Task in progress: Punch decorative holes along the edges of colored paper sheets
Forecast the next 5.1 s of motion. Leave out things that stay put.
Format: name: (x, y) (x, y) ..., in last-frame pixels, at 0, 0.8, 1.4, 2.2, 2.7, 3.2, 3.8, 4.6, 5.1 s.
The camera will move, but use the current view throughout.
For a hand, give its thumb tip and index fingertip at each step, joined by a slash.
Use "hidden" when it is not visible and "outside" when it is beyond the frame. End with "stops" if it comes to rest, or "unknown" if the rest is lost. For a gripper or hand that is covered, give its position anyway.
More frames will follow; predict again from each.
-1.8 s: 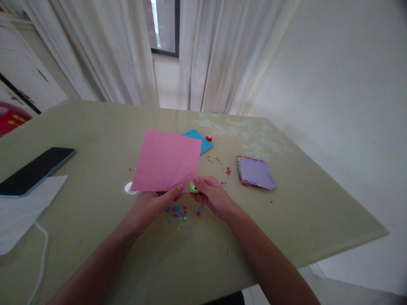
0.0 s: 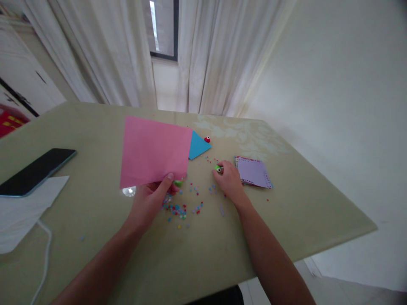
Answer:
pink paper sheet: (156, 153) (148, 150) (162, 155) (176, 160) (173, 158) (171, 162) (170, 162) (161, 156) (155, 146)
green craft punch: (179, 182) (186, 180) (198, 173) (194, 181) (191, 186) (192, 184) (193, 182) (208, 171) (214, 170)
left hand: (175, 175)/(175, 186) (168, 169)/(172, 173) (182, 178)/(182, 185) (184, 181)/(181, 189) (187, 182)/(185, 187) (189, 182)/(187, 186) (189, 182)/(186, 185) (180, 178)/(178, 185) (167, 167)/(170, 173)
right hand: (216, 170)/(215, 164) (185, 187)/(186, 177) (191, 179)/(198, 172) (186, 185)/(186, 188) (187, 180)/(188, 188) (186, 182)/(186, 189) (184, 182)/(184, 187) (203, 171)/(204, 162) (201, 170)/(197, 161)

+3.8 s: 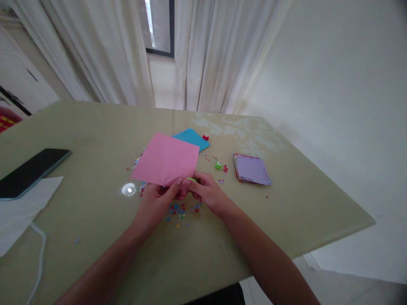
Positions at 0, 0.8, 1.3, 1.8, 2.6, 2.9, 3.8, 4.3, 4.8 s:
pink paper sheet: (167, 160) (158, 154) (152, 145) (163, 149) (158, 149) stops
green craft punch: (191, 181) (207, 169) (213, 168) (219, 167) stops
purple craft punch: (180, 172) (180, 172) (180, 172) (184, 179) (192, 172) (189, 174) stops
left hand: (187, 181)/(185, 184) (178, 177)/(176, 184) (165, 166)/(167, 172) (178, 175)/(175, 182) stops
right hand: (182, 181)/(182, 186) (201, 169)/(203, 161) (200, 168)/(195, 159) (180, 184)/(181, 179) (186, 177)/(191, 168) (183, 180)/(189, 169) stops

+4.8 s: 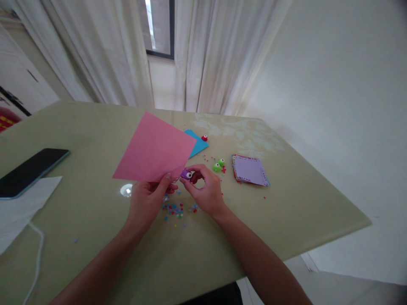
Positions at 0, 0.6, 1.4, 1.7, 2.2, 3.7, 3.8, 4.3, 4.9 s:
pink paper sheet: (155, 150) (156, 149) (155, 150) (155, 151) (155, 152) (164, 156) stops
left hand: (173, 175)/(174, 181) (174, 175)/(175, 183) (174, 175)/(175, 183) (173, 176)/(174, 186) (174, 177)/(175, 186) (183, 181)/(179, 185) (182, 180)/(179, 183) stops

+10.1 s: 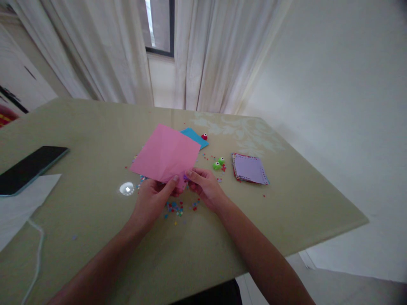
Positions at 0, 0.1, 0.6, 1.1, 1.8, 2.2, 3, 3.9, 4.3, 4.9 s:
pink paper sheet: (167, 156) (167, 156) (166, 156) (166, 156) (160, 152) (136, 141) (143, 141) (159, 148) (160, 152) (165, 156)
purple craft punch: (187, 177) (187, 177) (186, 178) (185, 179) (207, 164) (210, 170) (213, 169) stops
purple craft punch: hidden hidden hidden hidden hidden (165, 187) (182, 175) (188, 173) (191, 170) (190, 174)
left hand: (182, 177)/(180, 184) (182, 177)/(180, 184) (183, 178)/(181, 185) (183, 177)/(181, 184) (176, 175)/(176, 185) (163, 165)/(163, 175) (162, 165)/(163, 173) (175, 173)/(174, 179) (177, 177)/(176, 185) (182, 180)/(180, 185)
right hand: (185, 171)/(185, 179) (185, 172)/(185, 180) (183, 174)/(185, 181) (183, 174)/(185, 183) (198, 163)/(201, 163) (209, 172)/(205, 167) (177, 181)/(178, 170) (180, 178)/(186, 170) (187, 170)/(189, 165) (186, 171)/(187, 176)

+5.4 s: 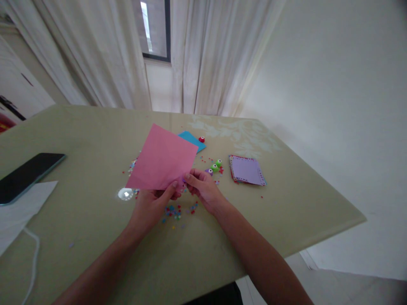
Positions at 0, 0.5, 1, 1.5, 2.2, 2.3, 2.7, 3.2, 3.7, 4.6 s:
pink paper sheet: (162, 159) (162, 160) (161, 159) (156, 157) (133, 157) (137, 158) (139, 157) (150, 156) (148, 157) (153, 157)
purple craft punch: (186, 178) (185, 180) (185, 179) (196, 176) (204, 172) stops
purple craft punch: hidden hidden hidden hidden hidden hidden hidden (194, 170) (187, 172) (186, 175)
left hand: (179, 183)/(178, 189) (179, 183)/(179, 189) (179, 182)/(178, 191) (175, 181)/(175, 191) (163, 180)/(166, 197) (165, 181)/(168, 199) (167, 181)/(168, 200) (168, 176)/(169, 192) stops
right hand: (183, 174)/(186, 180) (182, 176)/(183, 180) (181, 175)/(183, 178) (195, 178)/(190, 169) (173, 186)/(171, 174) (172, 187)/(172, 175) (175, 189)/(173, 182) (197, 166)/(192, 162) (185, 171)/(183, 172) (183, 177)/(186, 165)

